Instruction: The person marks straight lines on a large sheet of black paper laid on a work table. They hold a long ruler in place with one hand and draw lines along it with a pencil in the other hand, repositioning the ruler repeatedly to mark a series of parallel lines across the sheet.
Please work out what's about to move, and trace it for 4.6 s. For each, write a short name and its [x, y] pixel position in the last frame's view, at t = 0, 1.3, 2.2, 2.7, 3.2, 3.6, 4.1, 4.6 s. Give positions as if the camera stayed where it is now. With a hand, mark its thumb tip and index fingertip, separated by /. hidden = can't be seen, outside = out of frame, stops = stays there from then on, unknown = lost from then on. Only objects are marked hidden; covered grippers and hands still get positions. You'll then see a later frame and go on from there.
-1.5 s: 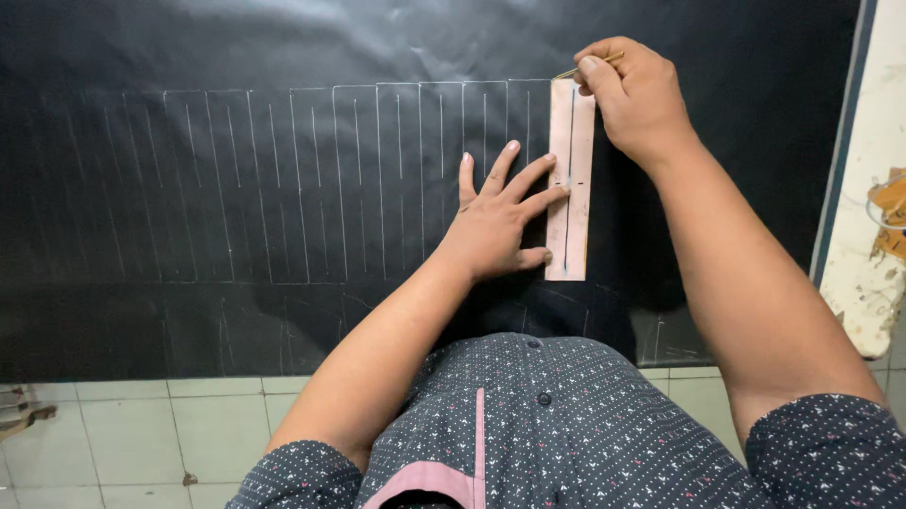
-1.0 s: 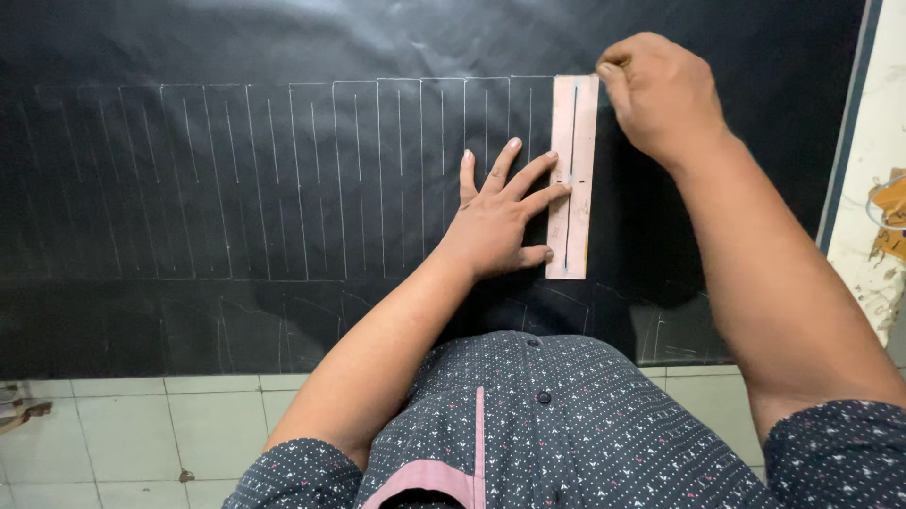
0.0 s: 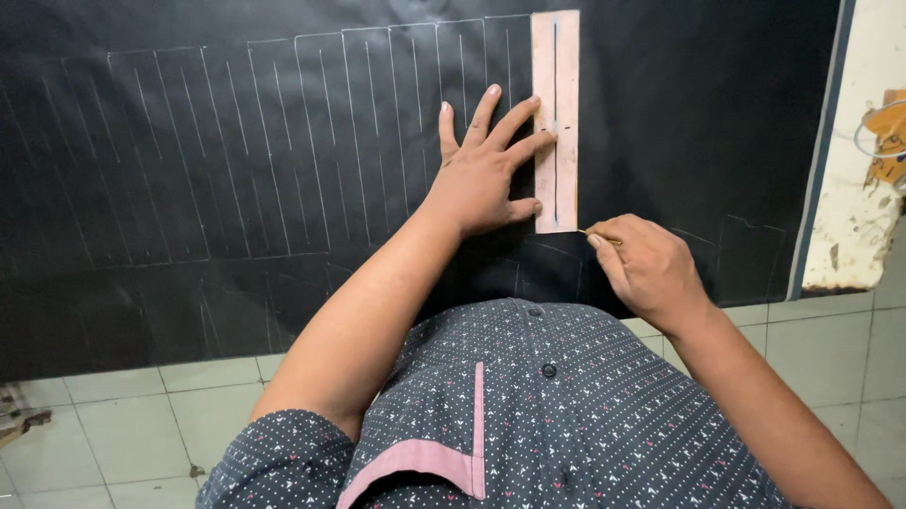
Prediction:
pink slotted cardboard ruler: [556, 123] [554, 128] [553, 128] [563, 120] [592, 117] stops
thin gold marking pencil: [603, 238] [568, 131] [579, 125] [625, 204] [626, 209] [625, 210] [624, 210] [645, 170]
left hand: [532, 214]/[551, 137] [531, 218]/[542, 149] [531, 217]/[539, 146] [539, 211]/[550, 127] [564, 203]/[580, 119] [563, 206]/[578, 122] stops
right hand: [594, 238]/[594, 236] [564, 132]/[569, 129] [571, 129]/[570, 129] [610, 218]/[614, 185] [603, 229]/[615, 179] [601, 229]/[611, 179] [602, 229]/[609, 180] [652, 137]/[641, 128]

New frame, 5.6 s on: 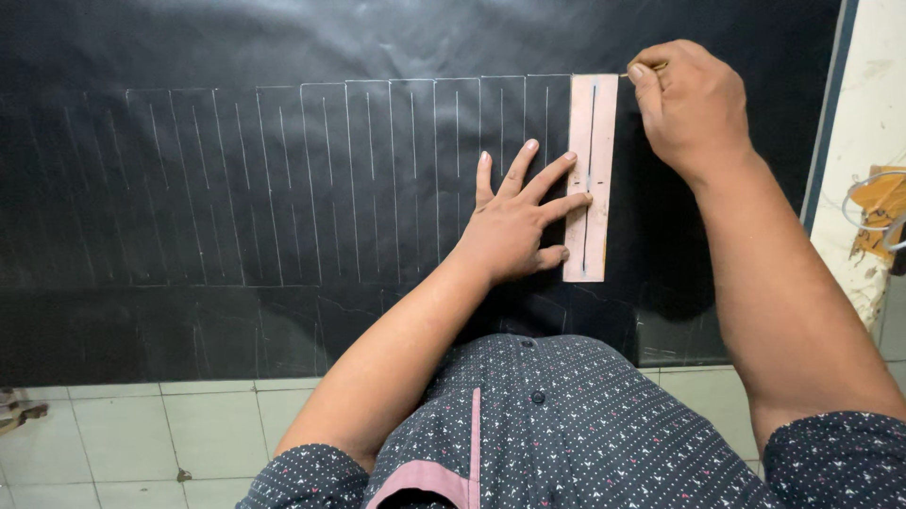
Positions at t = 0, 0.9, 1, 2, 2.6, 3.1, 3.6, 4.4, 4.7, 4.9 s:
pink slotted cardboard ruler: [589, 180] [589, 173] [589, 173] [589, 173] [588, 176] [586, 173] [587, 172] [585, 171] [584, 168] [586, 154]
thin gold marking pencil: [644, 69] [631, 293] [629, 292] [600, 243] [627, 90] [610, 106] [699, 194] [716, 246] [632, 213] hidden
left hand: [558, 260]/[587, 202] [556, 254]/[585, 196] [557, 254]/[585, 196] [559, 253]/[573, 187] [560, 256]/[571, 188] [557, 253]/[570, 186] [563, 246]/[571, 178] [565, 239]/[561, 168] [568, 244]/[568, 171] [571, 238]/[566, 159]
right hand: [641, 69]/[637, 75] [625, 294]/[624, 290] [625, 294]/[623, 292] [597, 246]/[600, 243] [624, 84]/[616, 80] [597, 103]/[598, 97] [694, 198]/[687, 191] [702, 242]/[706, 226] [597, 212]/[602, 192] [612, 203]/[610, 188]

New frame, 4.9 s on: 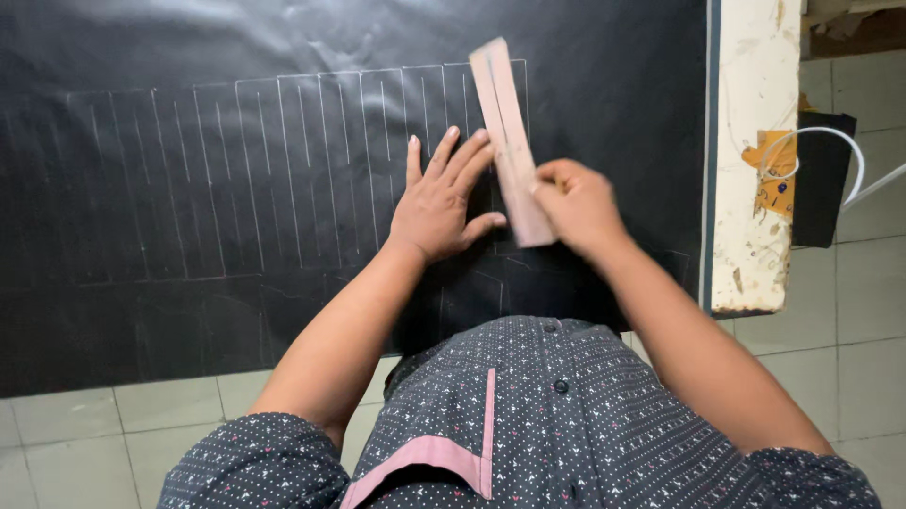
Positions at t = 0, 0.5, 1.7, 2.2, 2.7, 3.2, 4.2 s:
pink slotted cardboard ruler: [511, 144] [573, 149] [547, 155] stops
thin gold marking pencil: hidden hidden [598, 188] [596, 189] [594, 191] [596, 194] [560, 50]
left hand: [502, 219]/[489, 146] [497, 206]/[482, 152] [528, 233]/[532, 153] stops
right hand: [538, 187]/[536, 175] [591, 123]/[593, 113] [570, 209]/[569, 168] [570, 209]/[569, 168] [570, 210]/[567, 168] [569, 211]/[568, 170] [559, 39]/[547, 41]

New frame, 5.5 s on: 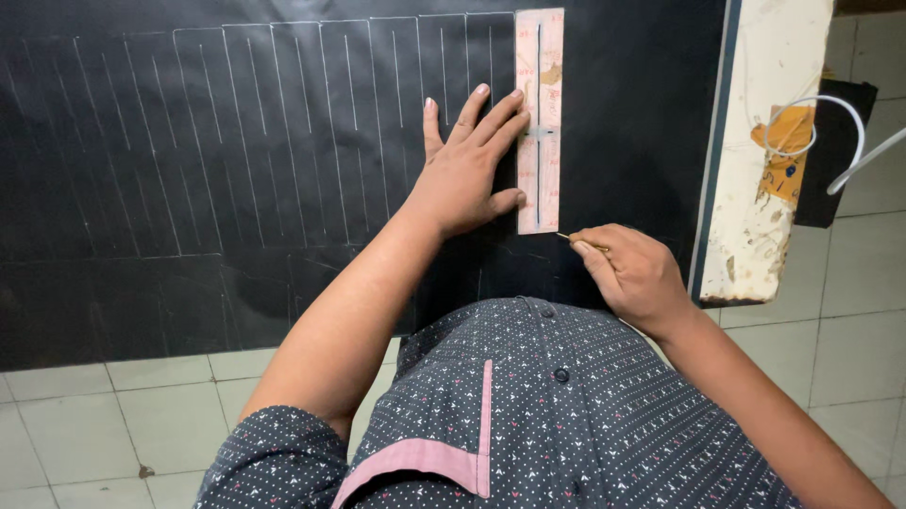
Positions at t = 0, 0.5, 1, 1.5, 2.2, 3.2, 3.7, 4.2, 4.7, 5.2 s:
pink slotted cardboard ruler: [539, 123] [539, 125] [538, 126] [538, 127] [548, 124] [578, 118] stops
thin gold marking pencil: [585, 242] [572, 231] [560, 125] [570, 46] [632, 155] [621, 182] [672, 162] [619, 185] stops
left hand: [519, 203]/[523, 115] [519, 204]/[523, 117] [520, 209]/[523, 122] [519, 209]/[523, 120] [524, 214]/[531, 113] [552, 209]/[563, 111] stops
right hand: [582, 246]/[578, 240] [564, 235]/[562, 227] [561, 114]/[561, 114] [557, 46]/[556, 39] [618, 164]/[616, 142] [596, 222]/[599, 163] [653, 167]/[648, 144] [592, 218]/[599, 159] stops

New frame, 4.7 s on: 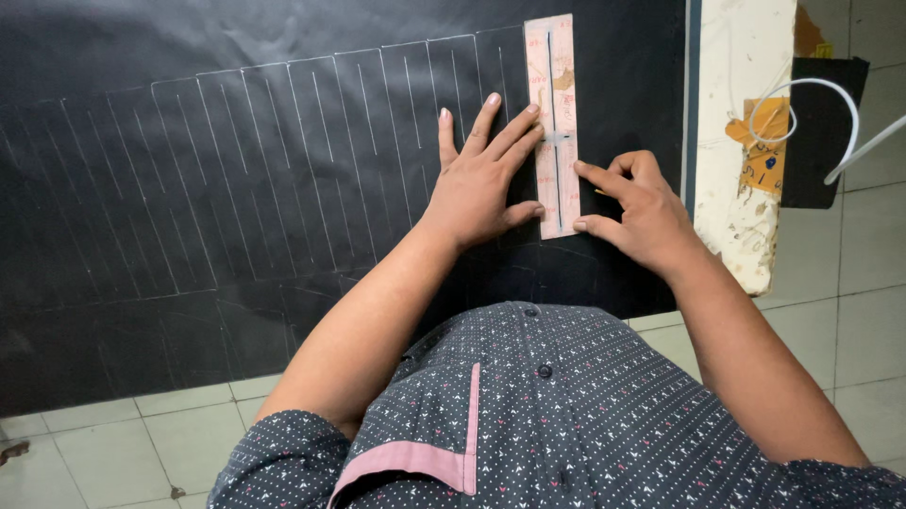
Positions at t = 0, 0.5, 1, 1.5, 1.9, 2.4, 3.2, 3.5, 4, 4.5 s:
thin gold marking pencil: [603, 192] [603, 193] [599, 170] [599, 50] [562, 6] [597, 2] [603, 239] [586, 246] [584, 237] [585, 89]
left hand: [536, 217]/[537, 128] [535, 217]/[538, 126] [543, 199]/[537, 130] stops
right hand: [578, 230]/[581, 169] [579, 230]/[581, 168] [598, 178]/[590, 161] [597, 44]/[584, 42] outside outside/[585, 3] [596, 240]/[593, 238] [575, 248]/[571, 242] [574, 236]/[572, 232] [575, 90]/[574, 93]

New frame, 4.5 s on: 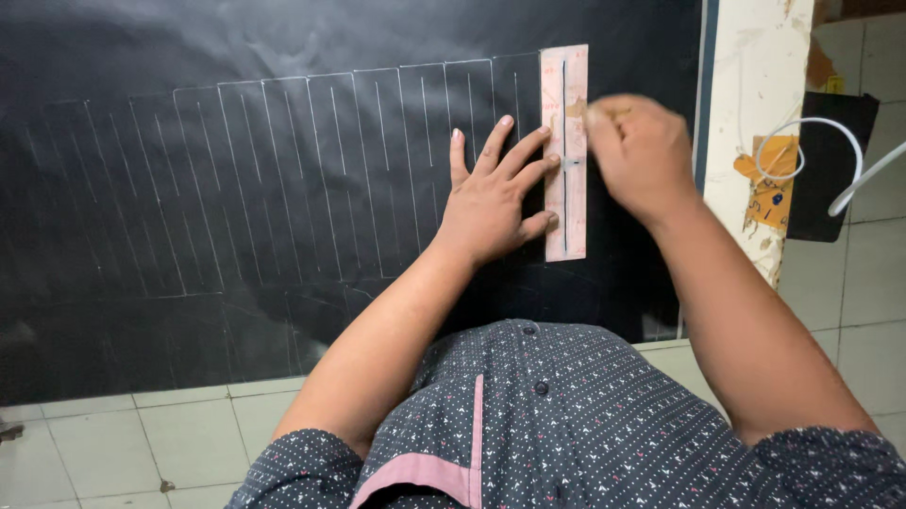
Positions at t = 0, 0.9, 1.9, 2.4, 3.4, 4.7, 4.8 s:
pink slotted cardboard ruler: [565, 154] [563, 152] [607, 147] stops
thin gold marking pencil: [602, 115] [642, 160] [641, 224] [645, 226] [644, 222] [670, 27] [661, 42]
left hand: [551, 223]/[553, 159] [539, 231]/[544, 148] [578, 220]/[589, 135] [580, 219]/[589, 136] [578, 218]/[595, 155] [590, 227]/[599, 154] [590, 226]/[599, 153]
right hand: [592, 115]/[590, 117] [644, 166]/[632, 163] [616, 249]/[624, 188] [620, 260]/[625, 187] [622, 253]/[625, 188] [660, 21]/[652, 21] [653, 43]/[647, 42]

